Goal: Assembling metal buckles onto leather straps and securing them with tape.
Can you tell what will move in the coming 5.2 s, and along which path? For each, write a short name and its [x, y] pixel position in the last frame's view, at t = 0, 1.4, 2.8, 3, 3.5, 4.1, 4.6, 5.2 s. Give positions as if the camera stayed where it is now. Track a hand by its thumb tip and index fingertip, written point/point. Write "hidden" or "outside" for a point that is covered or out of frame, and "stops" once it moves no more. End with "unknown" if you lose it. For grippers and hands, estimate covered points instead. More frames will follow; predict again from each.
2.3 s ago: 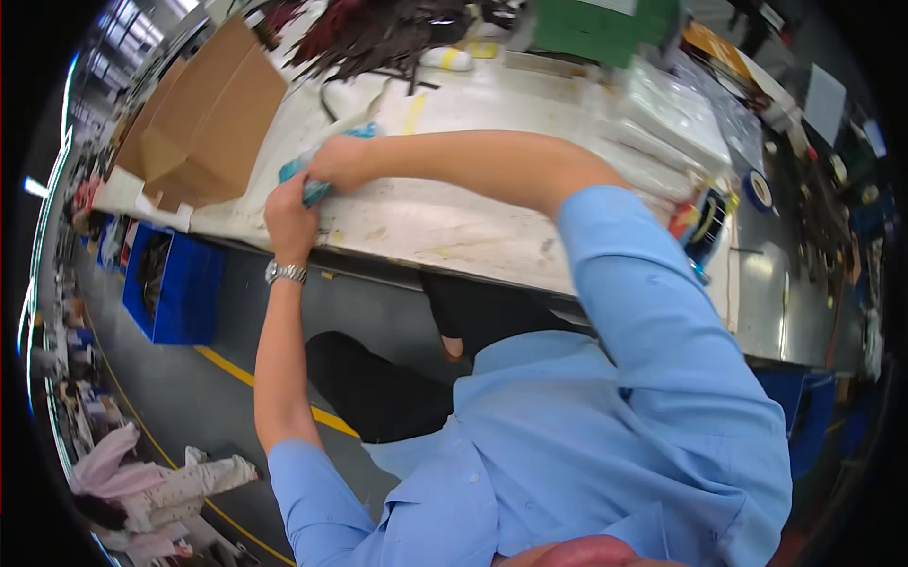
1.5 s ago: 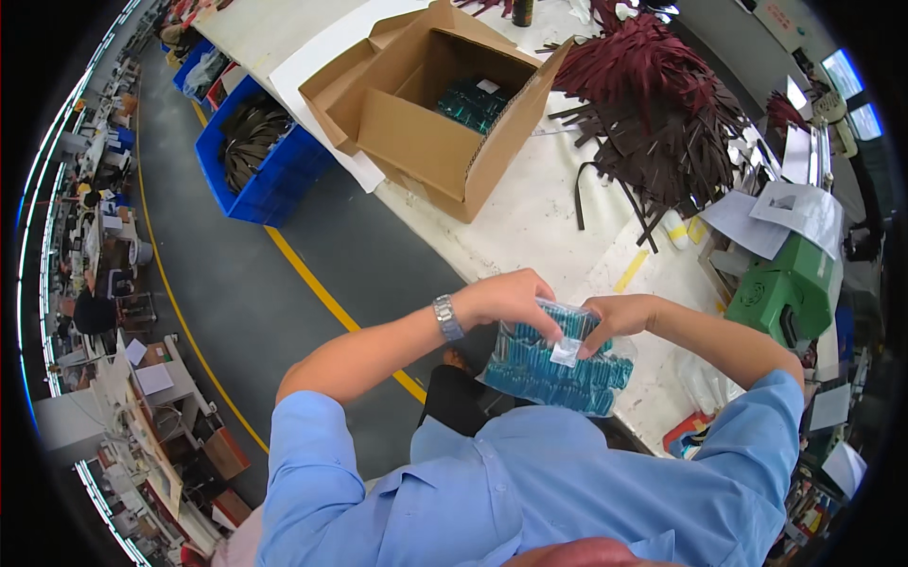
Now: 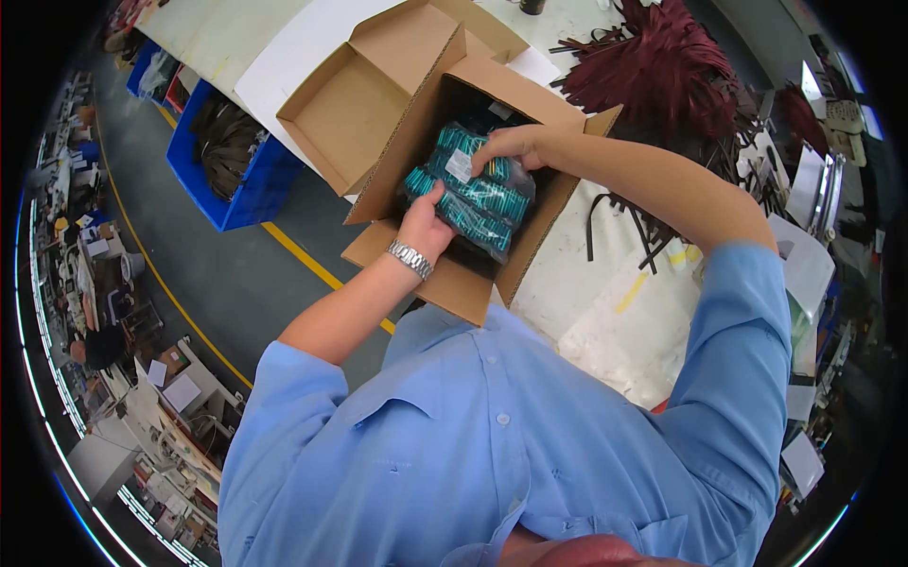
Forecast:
clear plastic packaging bag: [713, 375] [713, 375] [713, 375] [713, 375] [713, 375] [714, 378] [719, 376] [658, 430]
bunch of white plastic rolls: hidden hidden hidden hidden hidden [714, 377] [720, 375] [657, 427]
left hand: [440, 178]/[451, 175] [477, 149]/[481, 153] [592, 355]/[616, 349] [595, 354]/[619, 349] [600, 349]/[620, 346] [705, 363]/[717, 372] [716, 363]/[720, 365] [654, 440]/[663, 448]
right hand: [468, 173]/[466, 173] [509, 156]/[518, 132] [619, 379]/[631, 365] [621, 379]/[634, 363] [622, 374]/[634, 363] [623, 359]/[635, 352] [645, 363]/[654, 350] [679, 411]/[677, 402]

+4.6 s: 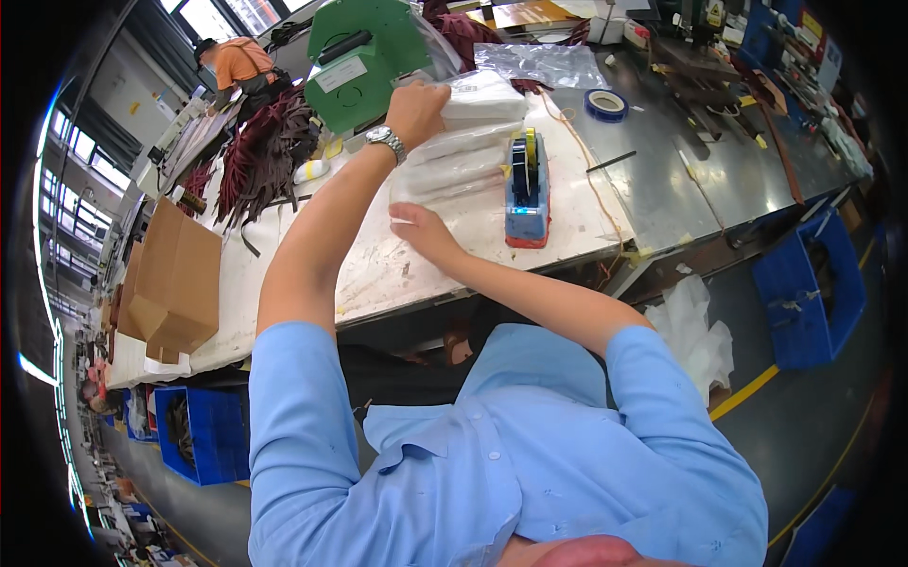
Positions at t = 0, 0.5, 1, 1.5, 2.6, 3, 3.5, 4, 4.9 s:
clear plastic packaging bag: [475, 96] [414, 202] [349, 289] [336, 247] [341, 275] [351, 274] [343, 270] stops
bunch of white plastic rolls: [475, 96] [410, 207] [350, 293] [338, 248] [343, 267] [352, 274] [343, 270] [346, 270] [352, 259]
left hand: [435, 107]/[441, 99] [329, 207]/[343, 182] [301, 284]/[301, 260] [296, 315]/[299, 309] [318, 302]/[312, 309] [317, 298]/[317, 308] [305, 278]/[304, 288] [322, 266]/[319, 282] [346, 359]/[349, 351]
right hand: [394, 228]/[388, 212] [440, 160]/[396, 165] [351, 241]/[345, 250] [386, 248]/[362, 251] [337, 305]/[332, 295] [334, 285]/[322, 254] [329, 267]/[318, 227] [336, 257]/[315, 222] [337, 258]/[330, 218]

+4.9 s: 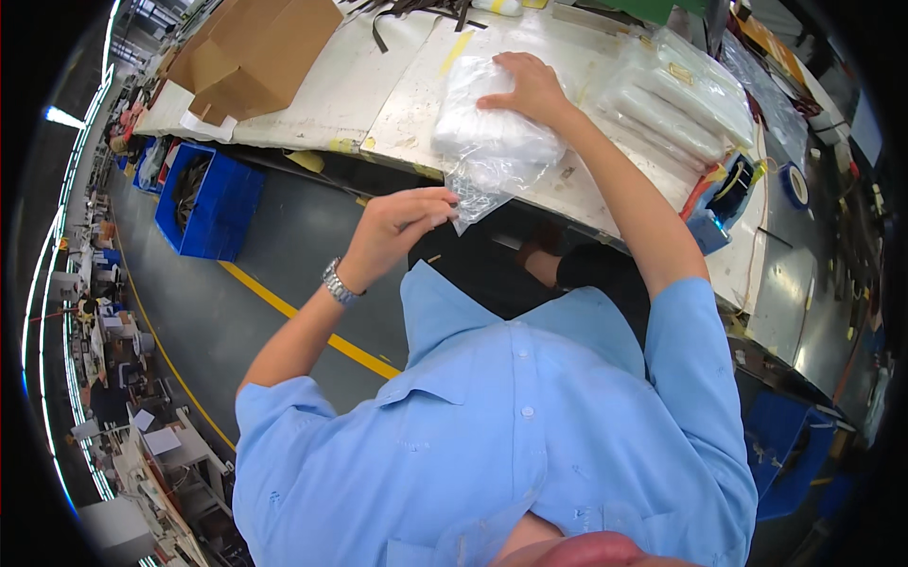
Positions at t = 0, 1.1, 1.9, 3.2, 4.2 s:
strip of clear tape: [468, 201] [427, 194] [347, 225] [752, 432] hidden
left hand: [445, 219]/[454, 212] [400, 200]/[408, 184] [357, 238]/[360, 250] [620, 328]/[623, 323] [623, 317]/[627, 309]
right hand: [483, 102]/[499, 59] [468, 189]/[465, 185] [485, 165]/[478, 150] [752, 451]/[752, 452] [648, 399]/[643, 409]

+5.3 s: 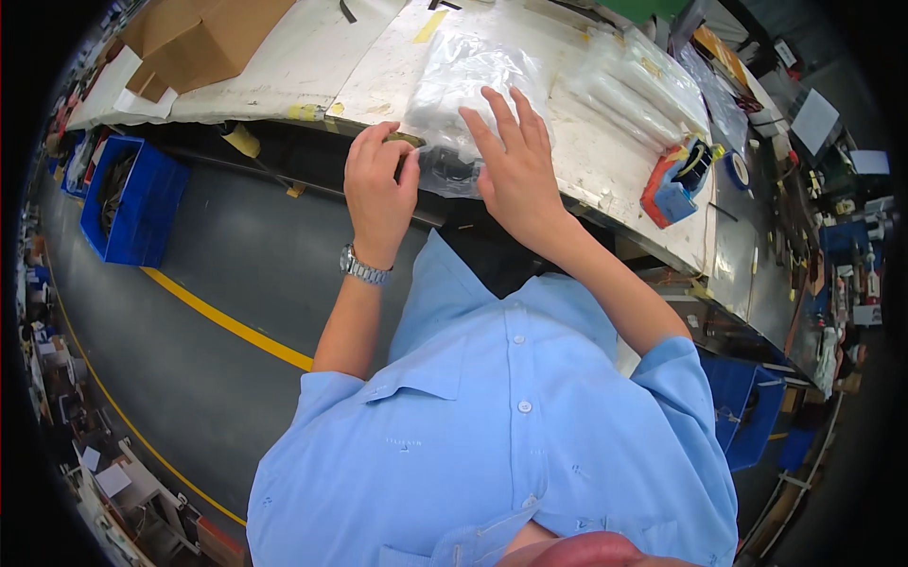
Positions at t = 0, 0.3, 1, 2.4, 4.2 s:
clear plastic packaging bag: [468, 99] [457, 105] [473, 97] [447, 122] [451, 104]
bunch of white plastic rolls: [472, 82] [477, 82] [508, 87] [469, 107] [479, 92]
left hand: [414, 157]/[409, 137] [357, 162]/[361, 171] [464, 158]/[470, 146] [436, 108]/[410, 102] [457, 83]/[447, 93]
right hand: [480, 171]/[468, 112] [478, 159]/[458, 104] [484, 149]/[481, 134] [470, 36]/[482, 58] [476, 27]/[470, 40]

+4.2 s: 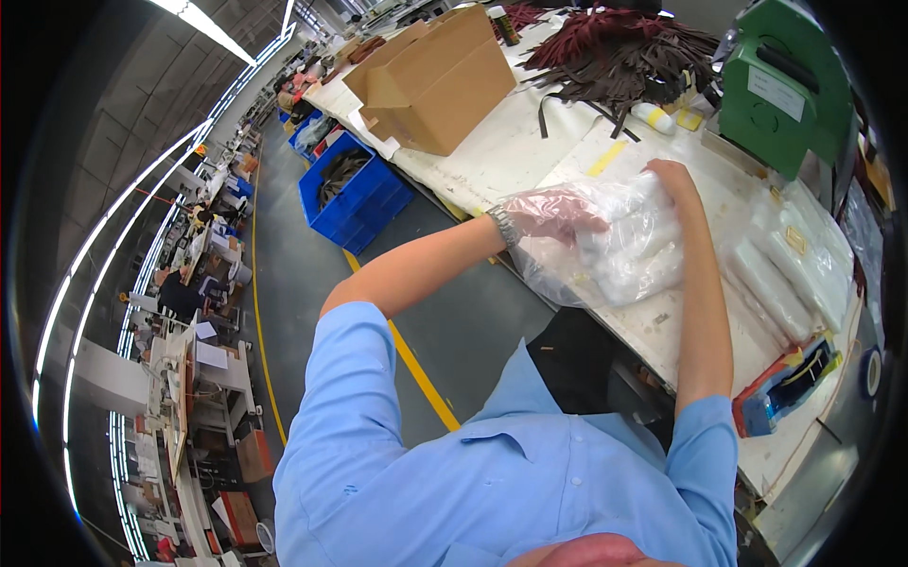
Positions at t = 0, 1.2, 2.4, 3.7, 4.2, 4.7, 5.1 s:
clear plastic packaging bag: [613, 241] [614, 253] [607, 245] [618, 231] [623, 236] [619, 208] [609, 215]
bunch of white plastic rolls: [631, 238] [633, 252] [611, 244] [580, 280] [552, 291] [421, 344] [551, 329]
left hand: [599, 231]/[594, 237] [605, 265]/[623, 243] [589, 265]/[602, 234] [570, 268]/[589, 266] [553, 298]/[578, 288] [425, 359]/[472, 316] [548, 337]/[609, 275]
right hand: [648, 162]/[644, 174] [645, 166]/[636, 173] [650, 182]/[655, 187] [637, 208]/[639, 210] [641, 204]/[643, 205] [645, 192]/[644, 192] [692, 260]/[673, 237]

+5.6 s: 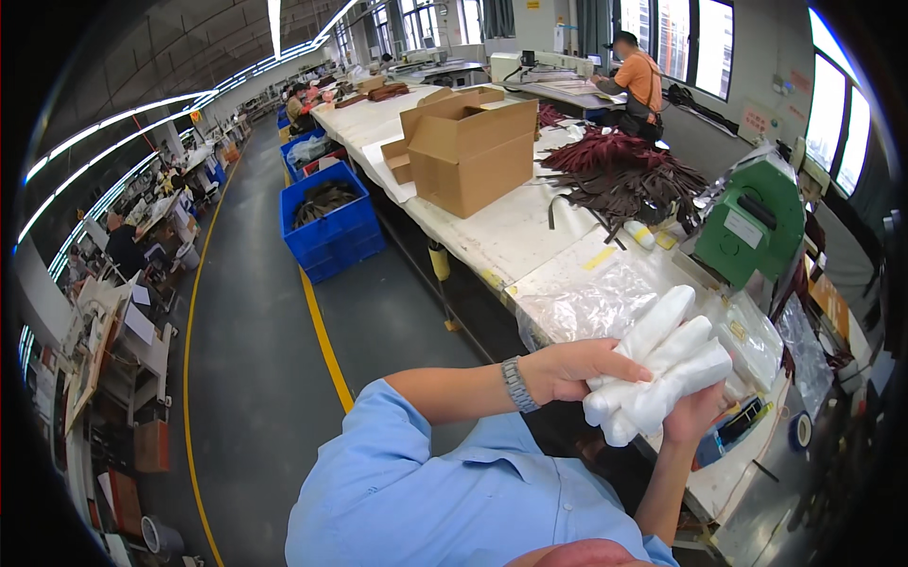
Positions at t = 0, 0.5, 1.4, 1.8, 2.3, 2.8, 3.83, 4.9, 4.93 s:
bunch of white plastic rolls: [657, 366] [670, 391] [765, 350] [763, 351] [756, 345] [746, 331] stops
single white plastic roll: [620, 336] [620, 336] [620, 336] [620, 336] [620, 336] [620, 336] [632, 306] [647, 308] [648, 312]
left hand: [646, 378]/[665, 364] [661, 388]/[677, 388] [759, 325]/[761, 330] [763, 325]/[756, 319] [743, 322]/[738, 306] [518, 302]/[520, 308] [636, 334]/[640, 324] [624, 333]/[628, 295] [627, 332]/[629, 297]
right hand: [729, 361]/[703, 329] [756, 373]/[727, 353] [799, 346]/[787, 336] [792, 343]/[782, 339] [784, 332]/[776, 331] [731, 369]/[735, 331] [587, 315]/[581, 304] [647, 338]/[660, 325] [651, 339]/[660, 328]

